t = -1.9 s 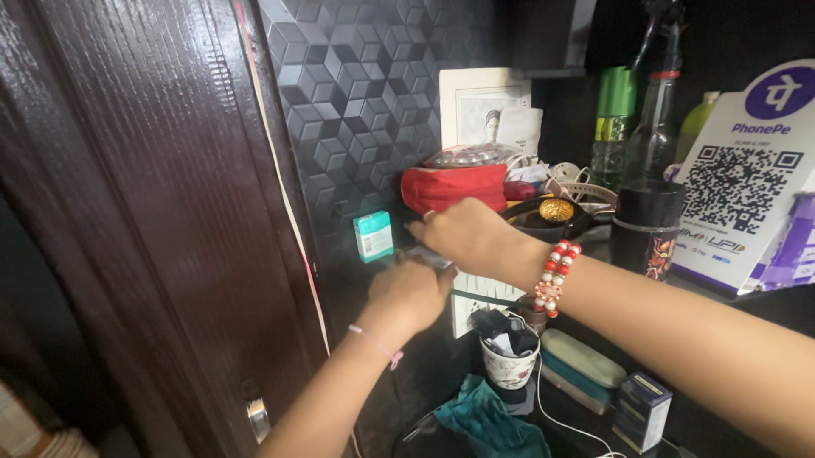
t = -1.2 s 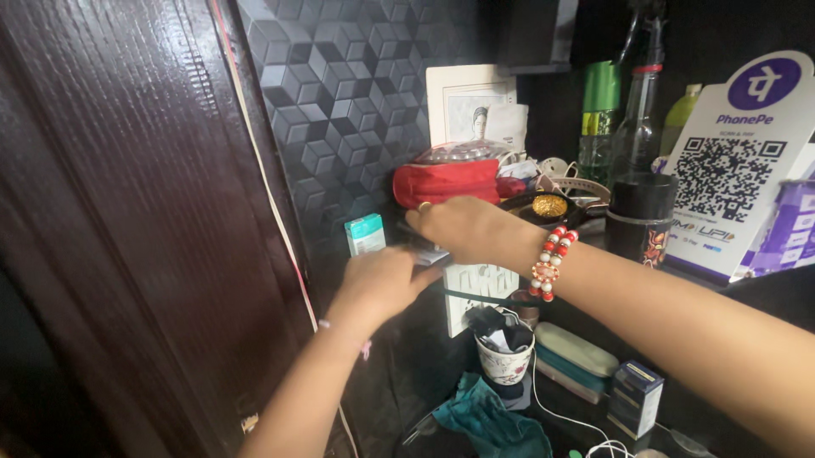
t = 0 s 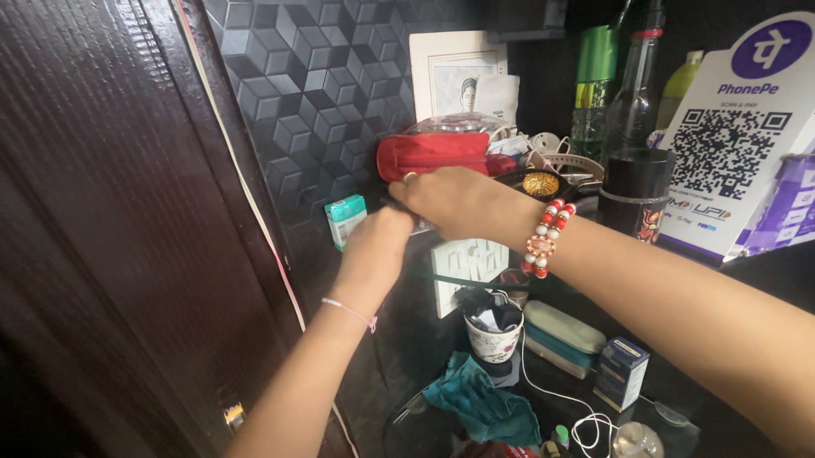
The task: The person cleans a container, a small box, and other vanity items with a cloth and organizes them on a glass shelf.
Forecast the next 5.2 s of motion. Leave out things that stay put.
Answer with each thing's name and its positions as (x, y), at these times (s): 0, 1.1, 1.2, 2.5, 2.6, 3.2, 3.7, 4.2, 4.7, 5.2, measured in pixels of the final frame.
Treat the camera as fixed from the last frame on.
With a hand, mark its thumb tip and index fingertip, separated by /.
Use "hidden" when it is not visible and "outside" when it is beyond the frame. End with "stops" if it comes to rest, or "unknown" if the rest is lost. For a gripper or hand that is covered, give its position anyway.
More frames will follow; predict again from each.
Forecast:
black cylindrical container: (634, 198) (634, 198) (634, 198) (347, 208) (351, 211) (365, 202) (514, 372) (540, 258) (531, 262) (538, 262)
small clear plastic case: (418, 224) (405, 222) (411, 219) hidden hidden (440, 224) stops
left hand: (399, 230)/(402, 233) (402, 227)/(399, 230) (398, 224)/(397, 227) (369, 238)/(326, 194) (370, 241)/(329, 196) (387, 226)/(336, 200) (533, 412)/(484, 353) (541, 428)/(492, 366) (493, 424)/(454, 373) (513, 425)/(478, 373)
right hand: (438, 215)/(408, 198) (437, 218)/(428, 207) (441, 215)/(438, 195) (360, 229)/(348, 159) (365, 236)/(349, 162) (501, 310)/(484, 281) (538, 437)/(535, 358) (525, 283)/(551, 248) (526, 280)/(549, 248) (534, 287)/(556, 247)

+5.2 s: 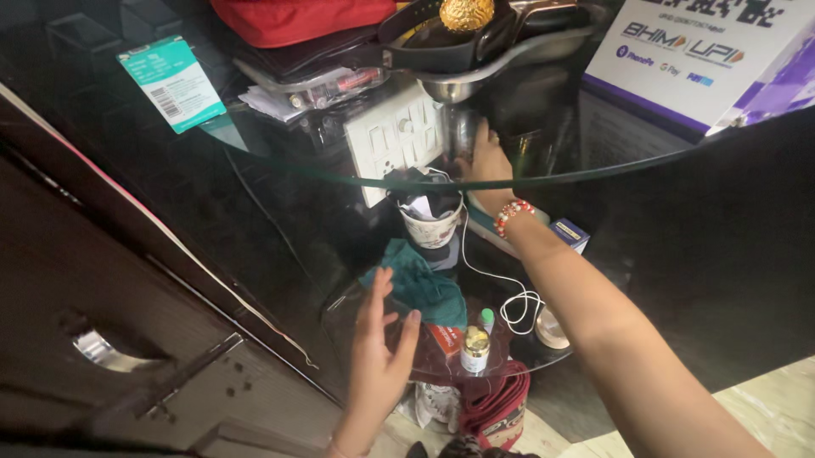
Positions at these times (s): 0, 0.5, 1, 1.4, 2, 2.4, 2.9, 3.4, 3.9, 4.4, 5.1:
teal cleaning cloth: (420, 286) (420, 286) (420, 286) (367, 291) (414, 398) (444, 394) (489, 408) (291, 261) (481, 248) (478, 273) (589, 397)
flat red and black box: (446, 338) (446, 338) (446, 338) (446, 338) (446, 338) (432, 318) (455, 380) (459, 142) (478, 149) (444, 142) (444, 142)
white bottle with gold cap: (475, 351) (475, 351) (475, 351) (481, 341) (495, 328) (489, 335) (638, 421) (656, 98) (657, 102) (613, 114) hidden
small bottle with green cap: (486, 322) (486, 322) (486, 322) (488, 319) (498, 306) (524, 325) (595, 379) (575, 107) (582, 113) (570, 114) (570, 114)
left hand: (415, 315)/(379, 268) (434, 327)/(414, 286) (438, 324)/(432, 296) (349, 307)/(340, 304) (392, 336)/(398, 342) (435, 336)/(432, 327) (456, 383)/(453, 341) (425, 181)/(410, 88) (498, 217)/(455, 116) (455, 202)/(418, 132) (531, 334)/(503, 287)
right hand: (462, 163)/(488, 114) (465, 217)/(474, 185) (483, 334)/(488, 305) (484, 347)/(488, 306) (477, 341)/(491, 307) (470, 356)/(466, 324) (551, 379)/(561, 327) (571, 97)/(584, 93) (591, 88)/(595, 92) (648, 124)/(658, 109) (611, 378)/(593, 348)

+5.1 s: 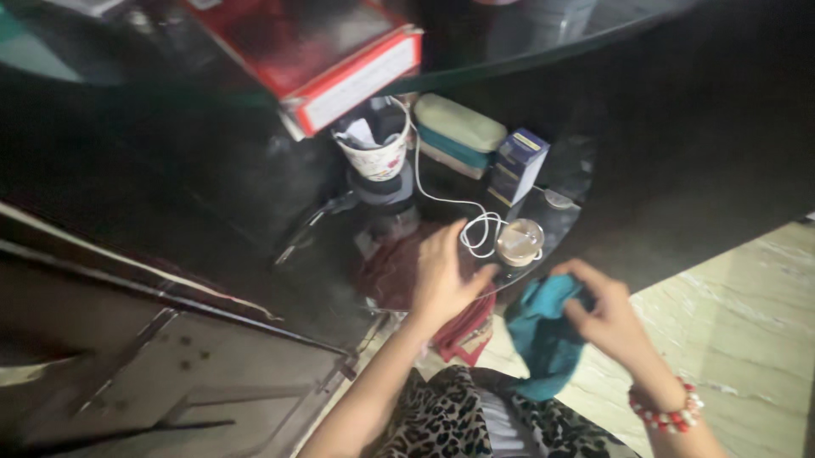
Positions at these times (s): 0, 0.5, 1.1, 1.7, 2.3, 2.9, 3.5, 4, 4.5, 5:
teal cleaning cloth: (548, 331) (575, 251) (552, 221) (515, 237) (414, 338) (441, 182) (427, 249) (410, 328) (460, 295) (463, 242)
round clear-topped gadget with white cord: (520, 242) (508, 249) (457, 257) (357, 232) (362, 218) (322, 218) (303, 235) (308, 238) (316, 253) (275, 278)
left hand: (492, 268)/(460, 221) (520, 262)/(509, 226) (478, 273)/(456, 235) (398, 236)/(341, 206) (406, 222)/(348, 186) (379, 220)/(304, 180) (356, 235)/(283, 199) (357, 239)/(292, 206) (366, 251)/(301, 219) (332, 268)/(260, 245)
right hand: (572, 304)/(555, 276) (612, 231)/(614, 194) (535, 230)/(563, 198) (493, 249)/(494, 220) (433, 331)/(397, 322) (433, 183)/(426, 168) (346, 262)/(338, 239) (405, 337)/(377, 335) (454, 310)/(437, 287) (454, 251)/(434, 224)

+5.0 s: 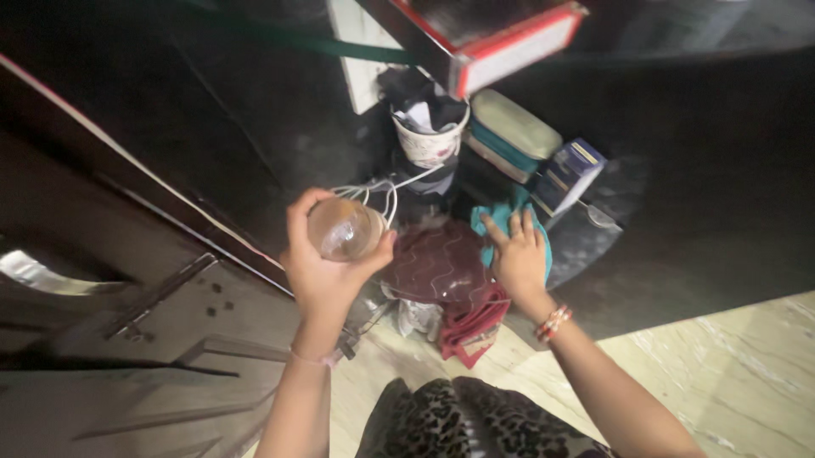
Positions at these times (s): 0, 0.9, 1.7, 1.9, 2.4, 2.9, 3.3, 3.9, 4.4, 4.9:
teal cleaning cloth: (509, 239) (486, 296) (596, 260) (592, 259) (592, 262) (596, 255) (617, 239) (592, 263) stops
flat red and black box: (484, 36) (484, 36) (484, 36) (484, 36) (484, 36) (484, 36) (484, 36) (484, 36) (388, 109) (326, 203)
small bottle with green cap: outside outside outside outside outside outside outside outside outside (769, 247)
round clear-topped gadget with white cord: (344, 230) (377, 231) (471, 215) (492, 225) (504, 243) (509, 245) (516, 250) (506, 254) stops
left hand: (393, 234)/(331, 196) (418, 239)/(374, 203) (500, 235)/(477, 194) (517, 247)/(498, 201) (524, 263)/(514, 219) (522, 267)/(511, 208) (532, 271)/(535, 237) (568, 155)/(542, 27) (424, 204)/(435, 186) (335, 243)/(335, 226)
right hand: (495, 246)/(481, 215) (507, 311)/(488, 312) (601, 303)/(574, 270) (602, 300)/(575, 270) (601, 302)/(575, 272) (601, 304)/(578, 274) (627, 273)/(614, 244) outside outside (617, 179)/(765, 101)

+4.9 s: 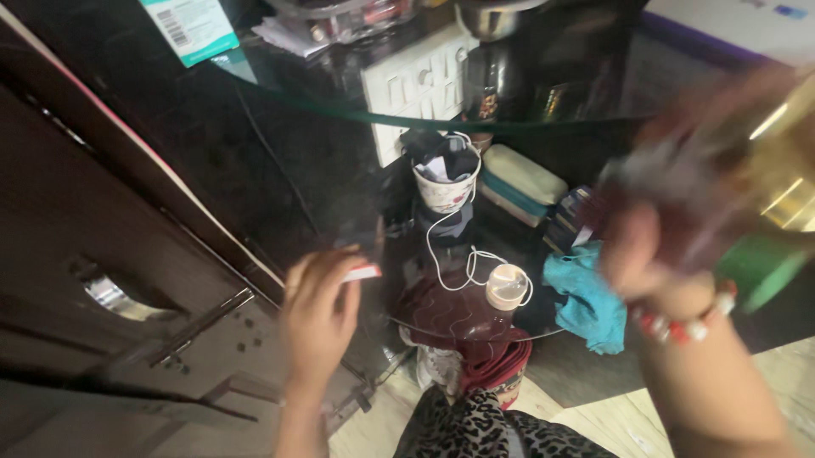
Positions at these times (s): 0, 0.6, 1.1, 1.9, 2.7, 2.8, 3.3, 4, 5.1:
flat red and black box: (346, 244) (399, 271) (408, 271) (398, 274) stops
white bottle with gold cap: (726, 165) (532, 299) (540, 315) (491, 317) (448, 283) stops
small bottle with green cap: (694, 242) (539, 337) (548, 356) (493, 346) (443, 302) stops
thin black cable: (366, 244) (366, 244) (366, 244) (365, 227) (375, 235) (375, 233) (376, 239) (384, 218) (380, 230)
left hand: (355, 277)/(355, 262) (388, 292)/(379, 268) (390, 248)/(387, 238) (364, 235)/(359, 220) (377, 250)/(370, 231) (376, 250)/(369, 233) (363, 255)/(360, 246) (286, 337)/(293, 336) (370, 253)/(379, 249)
right hand: (578, 201)/(666, 137) (506, 322)/(523, 280) (516, 345)/(526, 307) (477, 348)/(480, 304) (421, 313)/(442, 267) (420, 313)/(443, 264) (384, 266)/(394, 214) (457, 150)/(457, 137) (372, 274)/(369, 267)

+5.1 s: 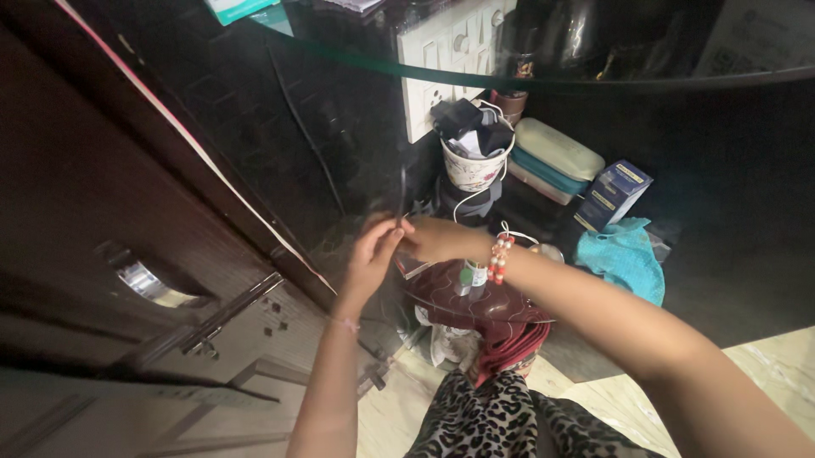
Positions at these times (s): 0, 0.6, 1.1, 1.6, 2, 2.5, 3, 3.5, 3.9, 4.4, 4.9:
thin black cable: (402, 206) (418, 187) (427, 183) (421, 184) (410, 214) (399, 209) (399, 206) (406, 208) (411, 173) (418, 189) (433, 159)
left hand: (397, 229)/(405, 226) (396, 209)/(399, 202) (418, 195)/(418, 197) (411, 216)/(408, 183) (381, 229)/(374, 233) (353, 232)/(356, 227) (371, 214)/(376, 202) (385, 215)/(381, 210) (386, 166)/(389, 163) (397, 181)/(403, 180) (417, 158)/(425, 151)
right hand: (396, 251)/(393, 245) (476, 199)/(478, 200) (489, 174)/(517, 155) (492, 163)/(518, 153) (453, 218)/(458, 214) (427, 206)/(432, 204) (441, 195)/(429, 179) (480, 172)/(505, 121) (481, 169)/(503, 124) (458, 163)/(512, 124) (476, 170)/(520, 118)

